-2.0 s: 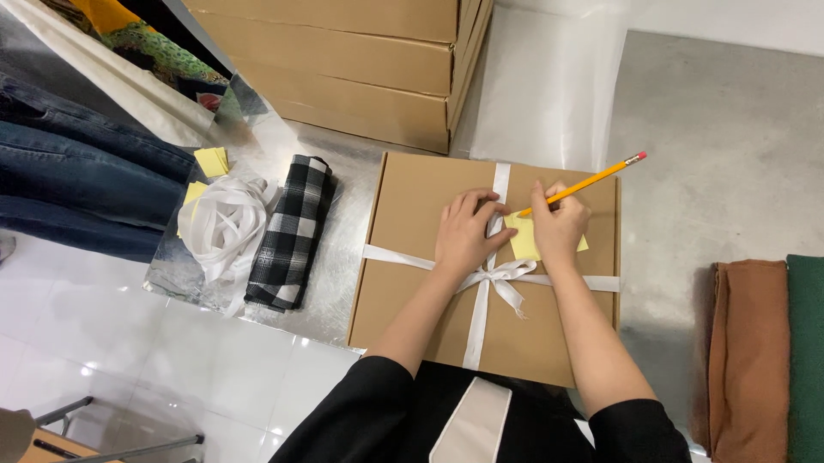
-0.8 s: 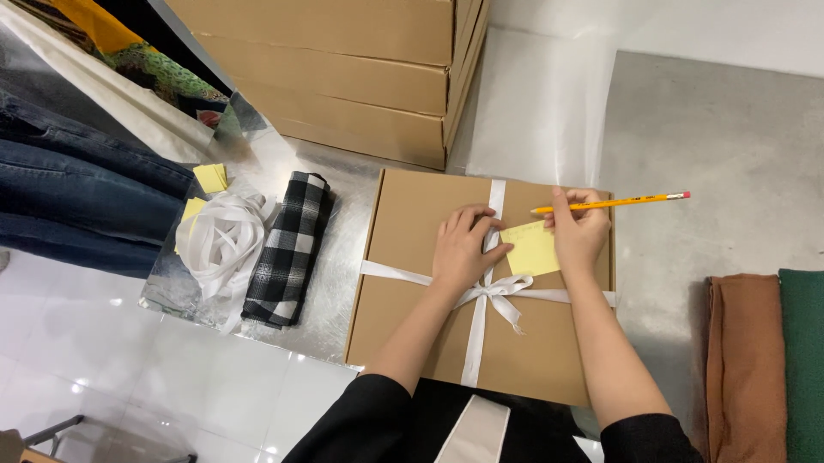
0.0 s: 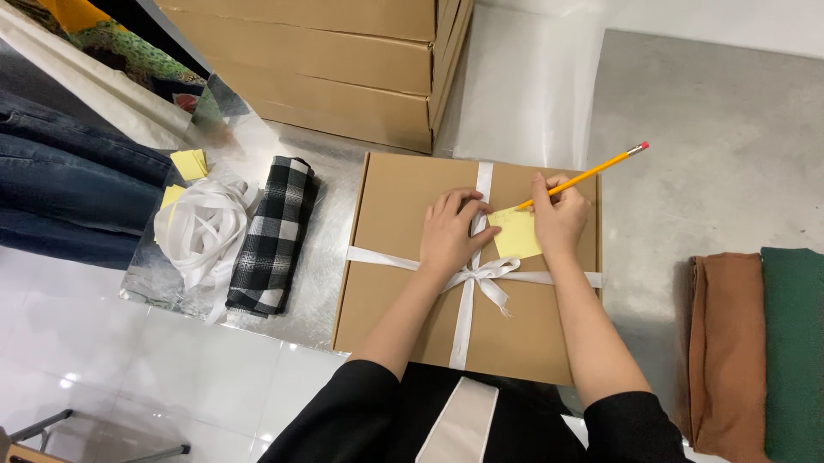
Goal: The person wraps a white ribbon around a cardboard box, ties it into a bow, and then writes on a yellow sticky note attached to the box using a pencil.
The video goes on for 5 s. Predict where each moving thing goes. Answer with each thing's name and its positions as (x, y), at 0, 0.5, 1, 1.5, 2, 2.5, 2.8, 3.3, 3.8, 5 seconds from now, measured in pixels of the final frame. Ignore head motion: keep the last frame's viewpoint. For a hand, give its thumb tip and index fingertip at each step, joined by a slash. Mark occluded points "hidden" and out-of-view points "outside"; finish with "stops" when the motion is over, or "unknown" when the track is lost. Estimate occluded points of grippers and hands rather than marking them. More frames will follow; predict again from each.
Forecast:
yellow pencil with pink eraser: (582, 176) (582, 176) (585, 177) (591, 178) (594, 178) (591, 176) (608, 176) (597, 178) (607, 174) (602, 187)
right hand: (537, 177)/(535, 196) (538, 178)/(535, 196) (542, 178)/(538, 196) (547, 175)/(544, 196) (552, 174)/(546, 195) (553, 181)/(550, 198) (566, 174)/(557, 189) (561, 177)/(557, 197) (567, 172)/(554, 198) (551, 178)/(548, 205)

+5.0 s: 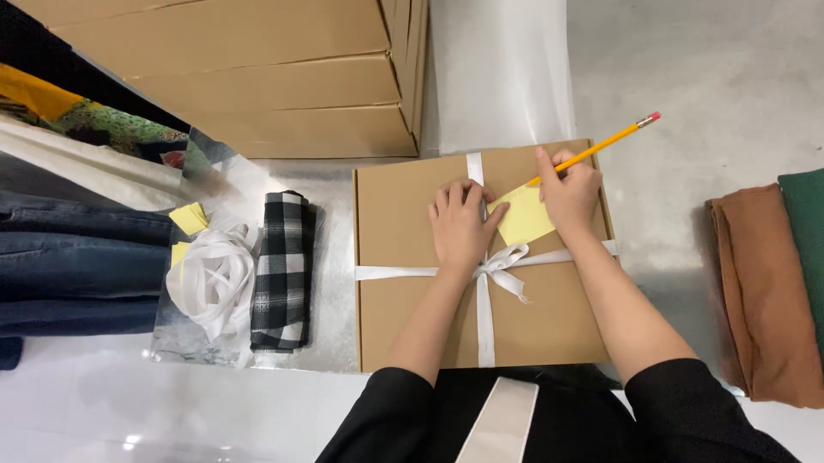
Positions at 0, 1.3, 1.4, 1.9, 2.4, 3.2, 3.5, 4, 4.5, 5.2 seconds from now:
yellow pencil with pink eraser: (594, 149) (596, 146) (591, 146) (551, 160) (552, 157) (589, 154) (574, 148) (575, 158) (572, 160) (569, 157)
right hand: (540, 152)/(543, 180) (549, 149)/(546, 178) (545, 152)/(545, 181) (507, 169)/(513, 195) (509, 168)/(516, 195) (535, 150)/(532, 173) (520, 156)/(528, 176) (522, 161)/(527, 184) stops

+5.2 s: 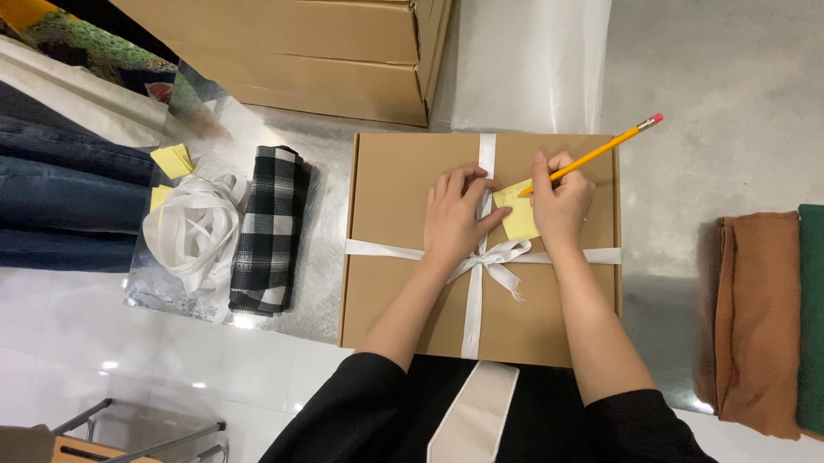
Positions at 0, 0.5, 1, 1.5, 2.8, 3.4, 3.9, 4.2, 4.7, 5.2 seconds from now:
yellow pencil with pink eraser: (591, 156) (582, 204) (584, 197) (571, 199) (545, 170) (564, 175) (561, 165) (560, 172) (561, 183) (560, 174)
yellow sticky note with writing: (524, 211) (535, 204) (537, 195) (528, 197) (516, 195) (523, 191) stops
left hand: (505, 213)/(495, 191) (504, 211)/(493, 189) (482, 202)/(472, 199) (484, 209)/(466, 202) (482, 215)/(482, 182) stops
right hand: (539, 154)/(537, 179) (551, 184)/(568, 166) (564, 167)/(570, 168) (555, 170)/(565, 173) (511, 166)/(558, 151) (545, 163)/(572, 154) (546, 154)/(575, 150) (547, 158)/(572, 152) (537, 174)/(569, 159) (548, 159)/(571, 154)

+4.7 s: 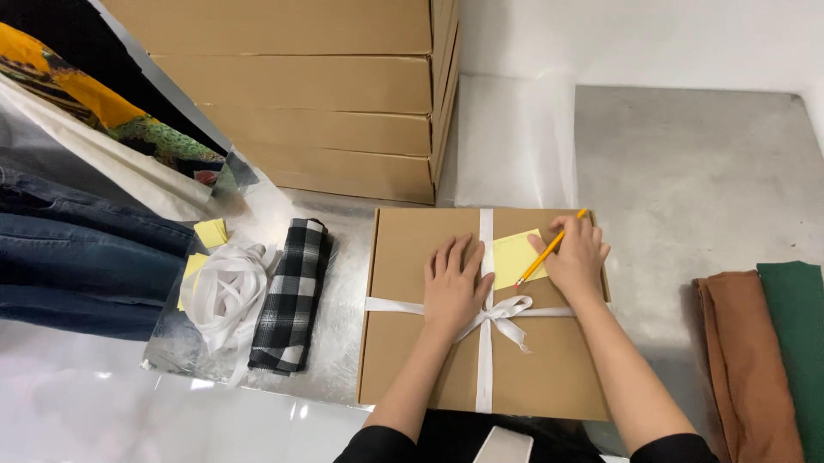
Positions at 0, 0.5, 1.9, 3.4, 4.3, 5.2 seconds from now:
yellow pencil with pink eraser: (551, 248) (549, 242) (549, 246) (550, 246) (250, 247) (291, 192)
left hand: (491, 277)/(482, 246) (491, 276)/(479, 244) (491, 275)/(479, 242) (500, 288)/(479, 240) (264, 277)/(258, 274) (260, 186)/(262, 184)
right hand: (530, 241)/(555, 229) (538, 230)/(556, 225) (536, 234)/(551, 227) (548, 239)/(557, 230) (341, 271)/(333, 226) (350, 265)/(343, 251)

